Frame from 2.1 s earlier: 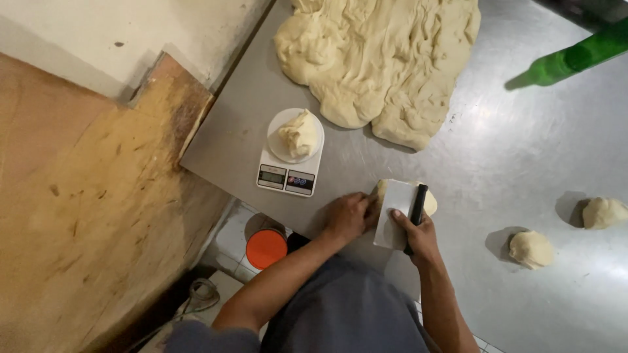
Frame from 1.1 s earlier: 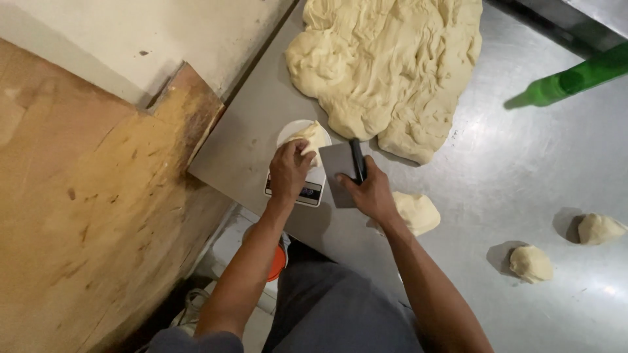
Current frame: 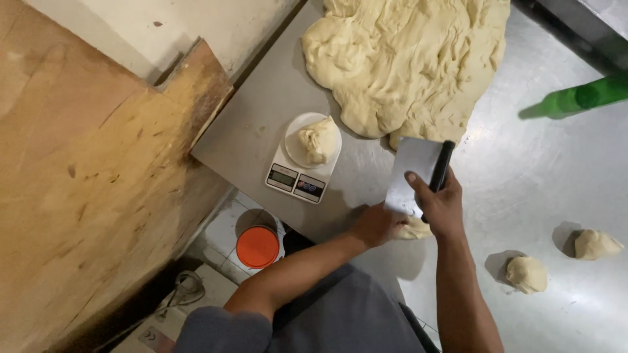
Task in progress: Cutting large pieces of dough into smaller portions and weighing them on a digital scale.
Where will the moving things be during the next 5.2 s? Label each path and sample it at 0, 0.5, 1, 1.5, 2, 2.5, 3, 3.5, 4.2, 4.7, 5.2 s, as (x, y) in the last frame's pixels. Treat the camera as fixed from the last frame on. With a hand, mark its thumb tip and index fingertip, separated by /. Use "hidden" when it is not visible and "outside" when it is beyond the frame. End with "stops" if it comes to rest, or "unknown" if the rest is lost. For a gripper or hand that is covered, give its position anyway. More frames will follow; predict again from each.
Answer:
metal dough scraper with black handle: (417, 178) (407, 206) (347, 168) (376, 137) (446, 202) (425, 226) (390, 204) (497, 326) (431, 221) (418, 196) (431, 219)
creased dough portion: (318, 139) (318, 139) (316, 134) (317, 137) (317, 137) (321, 138) (321, 132) (452, 244) (462, 288) stops
pale dough lump: (413, 227) (412, 219) (411, 212) (411, 212) (411, 212) (411, 212) (411, 212) (411, 212) (426, 223) (434, 210) (434, 210)
folded dough portion: hidden hidden hidden hidden hidden hidden hidden hidden hidden (383, 204) (315, 136)
left hand: (403, 226)/(404, 216) (344, 185)/(344, 179) (316, 147)/(309, 142) (358, 200)/(358, 191) (391, 242)/(399, 218) (319, 143)/(314, 126) (336, 143)/(326, 123) (478, 263)/(481, 228) (414, 242)/(430, 198) (392, 225)/(391, 193) (333, 156)/(331, 117)
right hand: (410, 173)/(420, 171) (401, 201)/(412, 194) (343, 167)/(360, 167) (369, 139)/(383, 135) (436, 196)/(449, 193) (424, 222)/(435, 218) (393, 203)/(401, 204) (502, 323)/(499, 324) (437, 232)/(452, 231) (414, 205)/(427, 204) (439, 214)/(440, 211)

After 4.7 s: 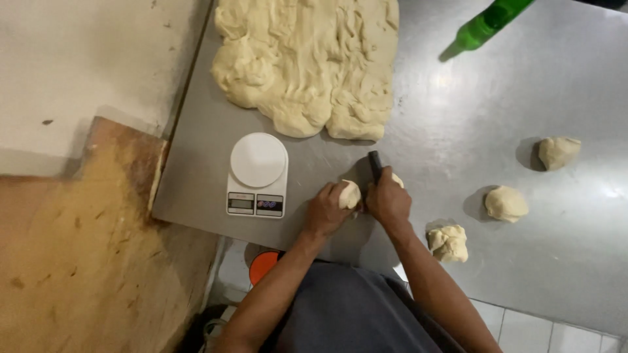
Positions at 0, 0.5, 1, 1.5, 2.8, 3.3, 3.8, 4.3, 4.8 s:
metal dough scraper with black handle: (374, 175) (395, 190) (375, 198) (346, 205) (354, 214) (410, 197) (410, 176) stops
creased dough portion: (447, 243) (447, 243) (447, 243) (447, 243) (447, 243) (447, 243) (445, 237) (544, 267) outside
pale dough lump: (395, 182) (395, 182) (348, 209) (359, 205) (359, 205) (359, 205) (359, 205) hidden hidden
folded dough portion: (348, 194) (260, 157) (254, 160) (254, 160) (254, 160) (257, 162) (217, 146) (443, 215) outside
left hand: (355, 213)/(343, 183) (274, 171)/(256, 138) (346, 215)/(342, 193) (332, 214)/(331, 202) (330, 210)/(331, 202) (276, 178)/(253, 139) (207, 133)/(225, 134) unknown
right hand: (371, 185)/(383, 179) (397, 184)/(400, 180) (373, 193)/(378, 192) (344, 206)/(358, 201) (346, 215)/(358, 212) (414, 190)/(424, 186) (434, 237)/(472, 226) (584, 271)/(589, 269) outside

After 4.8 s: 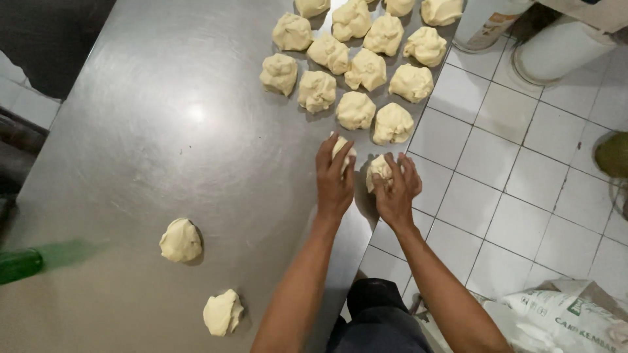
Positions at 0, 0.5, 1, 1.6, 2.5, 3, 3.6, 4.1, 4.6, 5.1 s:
round dough ball: (223, 313) (223, 313) (219, 313) (236, 122) hidden hidden hidden hidden hidden hidden
round dough ball: (181, 240) (181, 240) (160, 251) (292, 136) hidden hidden hidden hidden hidden hidden
left hand: (353, 164)/(349, 146) (259, 281)/(245, 266) (223, 305)/(206, 301) (234, 117)/(219, 105) outside outside outside outside outside outside
right hand: (373, 179)/(382, 161) (316, 176)/(315, 153) (159, 267)/(145, 251) (275, 149)/(284, 128) outside outside outside outside outside outside

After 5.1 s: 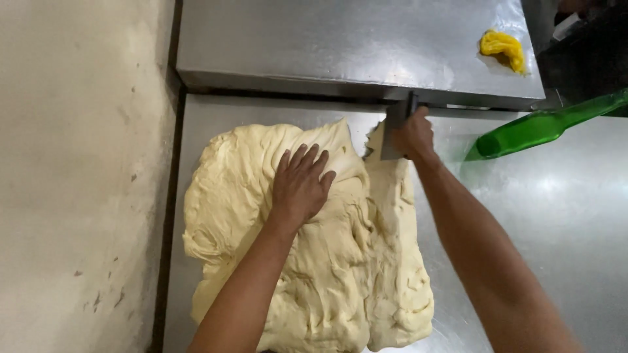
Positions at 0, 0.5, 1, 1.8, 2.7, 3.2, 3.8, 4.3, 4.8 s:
metal dough scraper with black handle: (397, 127) (371, 146) (430, 167) (436, 209) (414, 273) (425, 261) (400, 289) (482, 212) (378, 105)
long dough strip: (397, 230) (397, 230) (403, 233) (415, 238) (415, 233) (418, 228) (425, 219) (425, 219) (419, 218)
left hand: (333, 172)/(325, 151) (356, 190)/(355, 157) (351, 202)/(340, 173) (363, 241)/(356, 211) (371, 281)/(365, 248) (381, 314)/(360, 255) (382, 309)/(363, 260) (477, 340)/(452, 293) (451, 294)/(417, 264)
right hand: (394, 124)/(418, 115) (360, 161)/(382, 151) (421, 167)/(440, 156) (428, 206)/(447, 195) (417, 266)/(437, 253) (424, 259)/(442, 248) (408, 306)/(416, 296) (486, 214)/(490, 196) (391, 103)/(386, 88)

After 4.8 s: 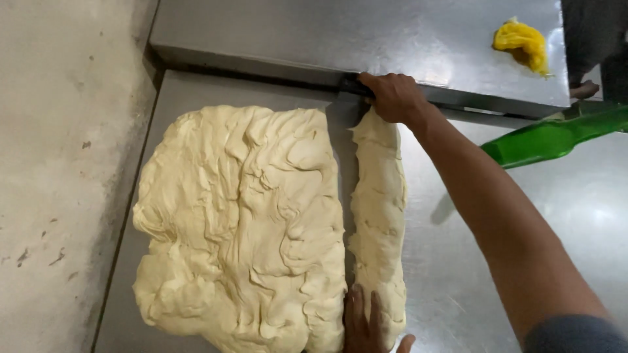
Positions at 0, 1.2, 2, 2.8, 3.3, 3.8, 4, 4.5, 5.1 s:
metal dough scraper with black handle: (353, 98) outside (369, 267) outside outside outside outside outside outside
long dough strip: (379, 226) outside outside outside outside outside outside outside outside
left hand: (401, 314)/(365, 274) outside outside outside outside outside outside outside outside
right hand: (369, 97)/(366, 80) outside/(586, 349) (374, 287)/(381, 260) outside outside outside outside outside outside

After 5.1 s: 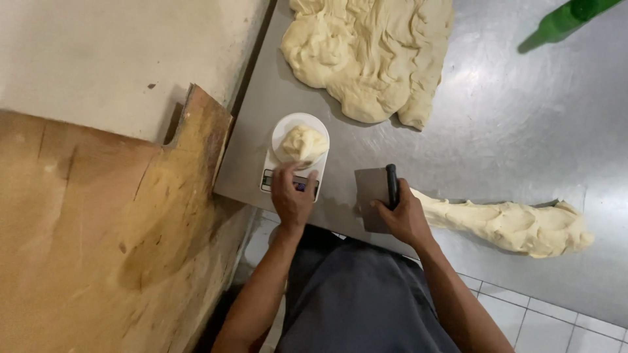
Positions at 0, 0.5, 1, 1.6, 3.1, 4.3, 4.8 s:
metal dough scraper with black handle: (376, 198) (321, 165) (339, 146) (421, 181) outside (404, 181) (404, 193)
pale dough lump: (303, 143) (303, 143) (303, 143) (303, 143) outside (561, 142) (561, 142)
small dough piece: hidden hidden hidden hidden hidden (385, 195) (312, 133)
left hand: (318, 173)/(306, 164) (298, 161)/(297, 152) (353, 201)/(351, 190) (369, 209)/(377, 193) outside (385, 206)/(389, 179) (318, 143)/(309, 110)
right hand: (373, 202)/(390, 186) (321, 173)/(334, 152) (340, 153)/(354, 135) (411, 179)/(428, 171) outside (399, 188)/(417, 181) (401, 191)/(417, 182)

